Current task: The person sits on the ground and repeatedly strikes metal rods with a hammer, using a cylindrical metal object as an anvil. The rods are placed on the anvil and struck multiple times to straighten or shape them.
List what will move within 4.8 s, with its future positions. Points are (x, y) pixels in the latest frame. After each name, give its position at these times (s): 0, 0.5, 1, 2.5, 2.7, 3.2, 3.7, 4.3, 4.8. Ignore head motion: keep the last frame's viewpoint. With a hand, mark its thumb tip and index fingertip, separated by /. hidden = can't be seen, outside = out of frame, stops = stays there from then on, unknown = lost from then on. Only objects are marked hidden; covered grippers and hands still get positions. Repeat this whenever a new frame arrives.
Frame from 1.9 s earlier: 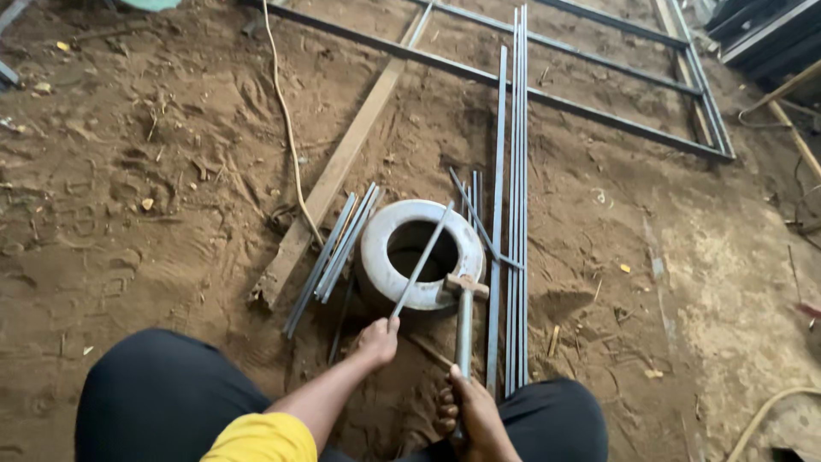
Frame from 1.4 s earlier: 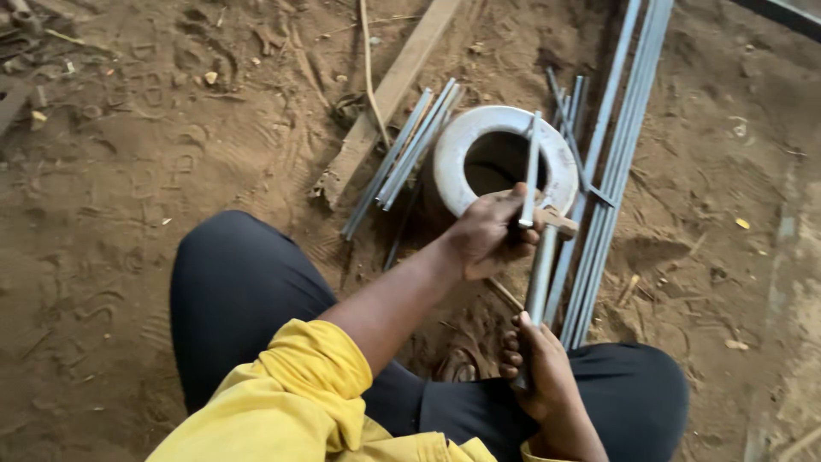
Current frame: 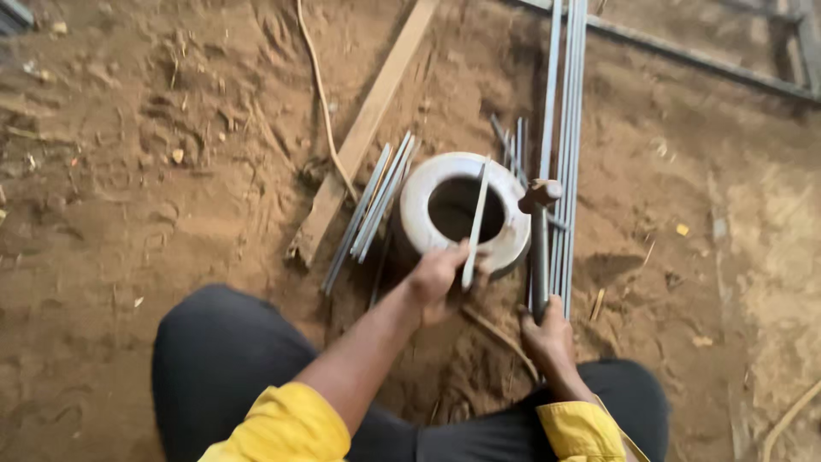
metal-handled hammer: (540, 246) (520, 259) (513, 227) (578, 198) (489, 219) (499, 182) (503, 174) (529, 227) (538, 303)
short square steel rod: (478, 218) (482, 205) (473, 211) (455, 220) (444, 220) (423, 222) (427, 233) (449, 237) (525, 151)
left hand: (466, 248)/(486, 260) (465, 229)/(493, 244) (444, 260)/(434, 291) (428, 260)/(432, 277) (415, 263)/(414, 282) (402, 271)/(398, 286) (405, 282)/(396, 293) (439, 291)/(437, 295) (460, 241)/(474, 265)
right hand: (521, 311)/(541, 309) (504, 316)/(515, 321) (513, 279)/(521, 289) (527, 276)/(538, 284) (497, 264)/(515, 264) (491, 234)/(509, 237) (485, 228)/(499, 232) (518, 283)/(512, 296) (522, 339)/(527, 354)

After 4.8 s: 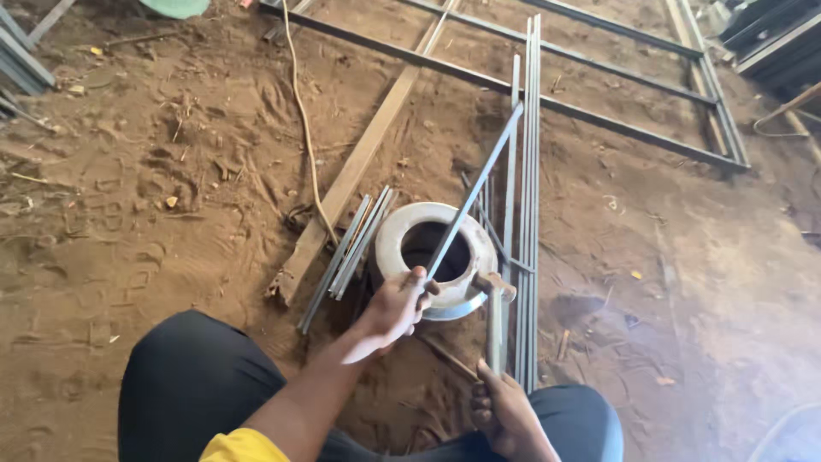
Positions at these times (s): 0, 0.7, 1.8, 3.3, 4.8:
metal-handled hammer: (495, 334) (489, 339) (523, 238) (494, 272) (489, 277)
short square steel rod: (472, 195) (432, 244) (430, 266) (433, 255) (423, 242)
left hand: (418, 275)/(432, 297) (430, 259)/(449, 266) (409, 331)/(413, 351) (422, 277)/(455, 291) (419, 255)/(438, 270)
right hand: (482, 368)/(487, 384) (478, 379)/(485, 392) (493, 327)/(509, 329) (486, 325)/(492, 330) (483, 332)/(501, 341)

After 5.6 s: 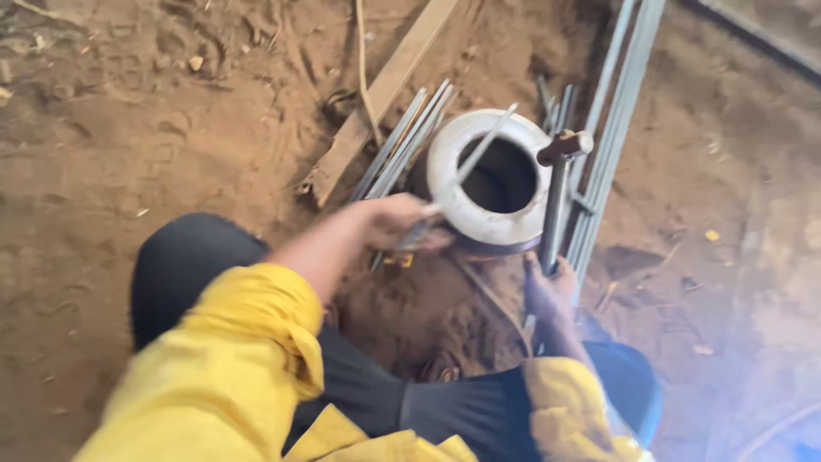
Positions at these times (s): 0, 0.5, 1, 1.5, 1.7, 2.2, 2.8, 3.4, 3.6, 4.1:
metal-handled hammer: (555, 205) (676, 108) (683, 92) (636, 114) (520, 140) (536, 219) (520, 289) (520, 284) (540, 243) (577, 193)
short square steel rod: (467, 167) (432, 173) (419, 184) (417, 183) (415, 192) (434, 183) (459, 111) (456, 130) (473, 140) (491, 122)
left hand: (443, 201)/(450, 221) (375, 212)/(359, 229) (371, 225)/(361, 244) (373, 228)/(360, 246) (376, 233)/(360, 248) (396, 237)/(391, 242) (477, 184)/(507, 203) (475, 194)/(508, 217) (462, 208)/(452, 242) (458, 194)/(430, 219)
right hand: (530, 251)/(538, 264) (572, 179)/(571, 185) (552, 183)/(556, 183) (531, 188)/(539, 190) (502, 198)/(518, 205) (509, 259)/(510, 272) (503, 328)/(509, 347) (498, 326)/(503, 337) (506, 315)/(518, 316) (528, 257)/(544, 262)

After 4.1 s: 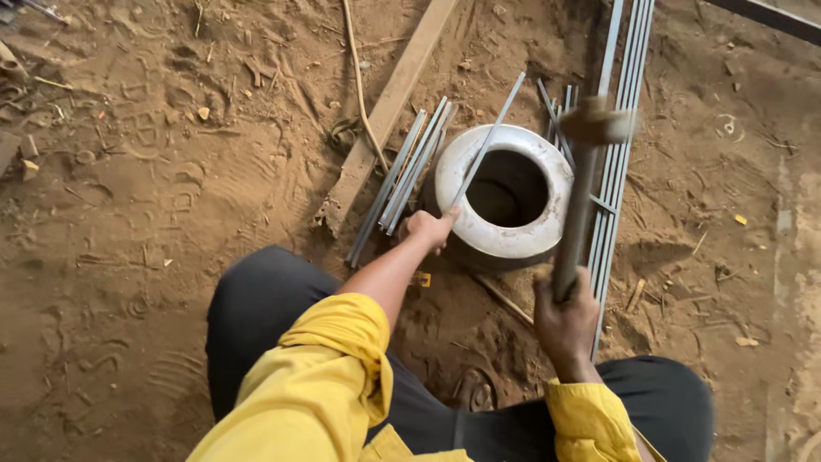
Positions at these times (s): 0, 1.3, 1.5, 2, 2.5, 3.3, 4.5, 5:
metal-handled hammer: (579, 203) (530, 298) (531, 302) (547, 293) (550, 301) (538, 297) (545, 295) (534, 300)
short square steel rod: (486, 145) (518, 164) (516, 168) (528, 189) (596, 208) stops
short square steel rod: hidden hidden hidden hidden hidden (408, 174) (423, 166) (436, 86)
left hand: (461, 211)/(437, 238) (511, 185)/(529, 200) (505, 194)/(533, 202) (526, 226)/(554, 235) (393, 237)/(385, 224) (382, 219)/(377, 214) (437, 206)/(443, 193) (455, 77)/(436, 82)
right hand: (537, 270)/(554, 273) (524, 341)/(528, 354) (523, 340)/(523, 350) (532, 338)/(539, 343) (532, 358)/(539, 361) (516, 325)/(534, 327) (524, 336)/(525, 340) (509, 345)/(519, 340)

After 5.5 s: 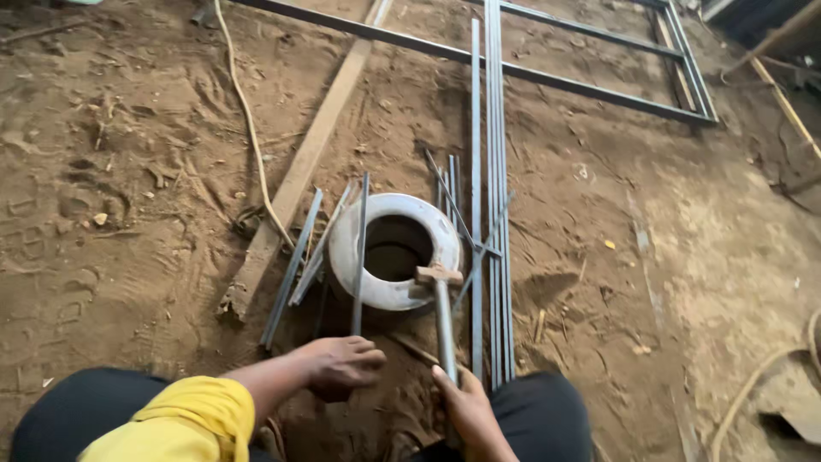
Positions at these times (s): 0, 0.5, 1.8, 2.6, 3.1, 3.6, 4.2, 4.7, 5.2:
metal-handled hammer: (445, 336) (442, 316) (483, 227) (435, 214) (449, 310) (438, 309) (442, 303) (415, 279) (456, 309)
short square steel rod: (361, 259) (376, 251) (379, 241) (383, 252) (407, 253) (381, 230) (394, 225) (401, 216) (378, 248)
left hand: (350, 394)/(368, 379) (355, 295)/(358, 295) (369, 298)/(379, 317) (367, 315)/(370, 337) (359, 291)/(352, 285) (370, 237)/(394, 247) (382, 261)/(402, 277) (377, 271)/(355, 301) (366, 309)/(351, 296)
right hand: (434, 373)/(434, 377) (427, 353)/(430, 363) (451, 316)/(464, 310) (432, 266)/(443, 266) (439, 365)/(454, 369) (431, 366)/(443, 371) (439, 361)/(448, 359) (427, 329)/(441, 323) (436, 374)/(450, 379)

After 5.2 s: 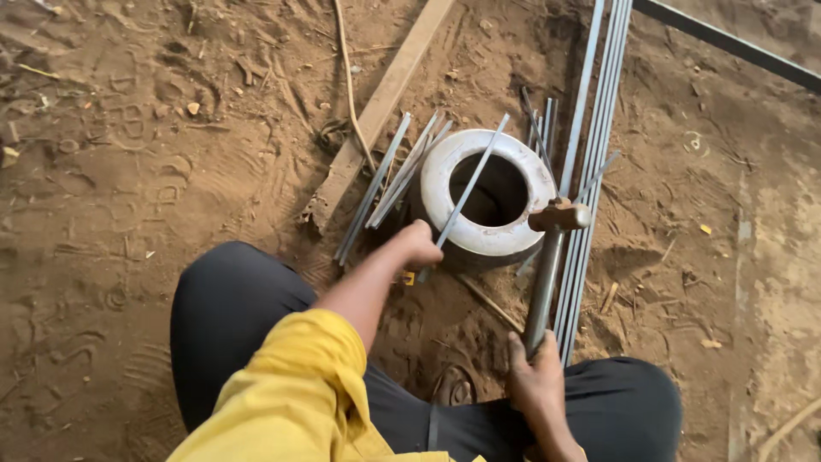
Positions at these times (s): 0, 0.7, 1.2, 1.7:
metal-handled hammer: (545, 276) (528, 293) (571, 206) (561, 223)
short square steel rod: (467, 193) (501, 181) (482, 197) (484, 196)
left hand: (442, 251)/(427, 235) (493, 190)/(514, 214) (448, 261)/(445, 268) (478, 229)/(485, 238)
right hand: (509, 334)/(521, 342) (508, 325)/(515, 335) (527, 278)/(545, 273) (542, 269)/(559, 269)

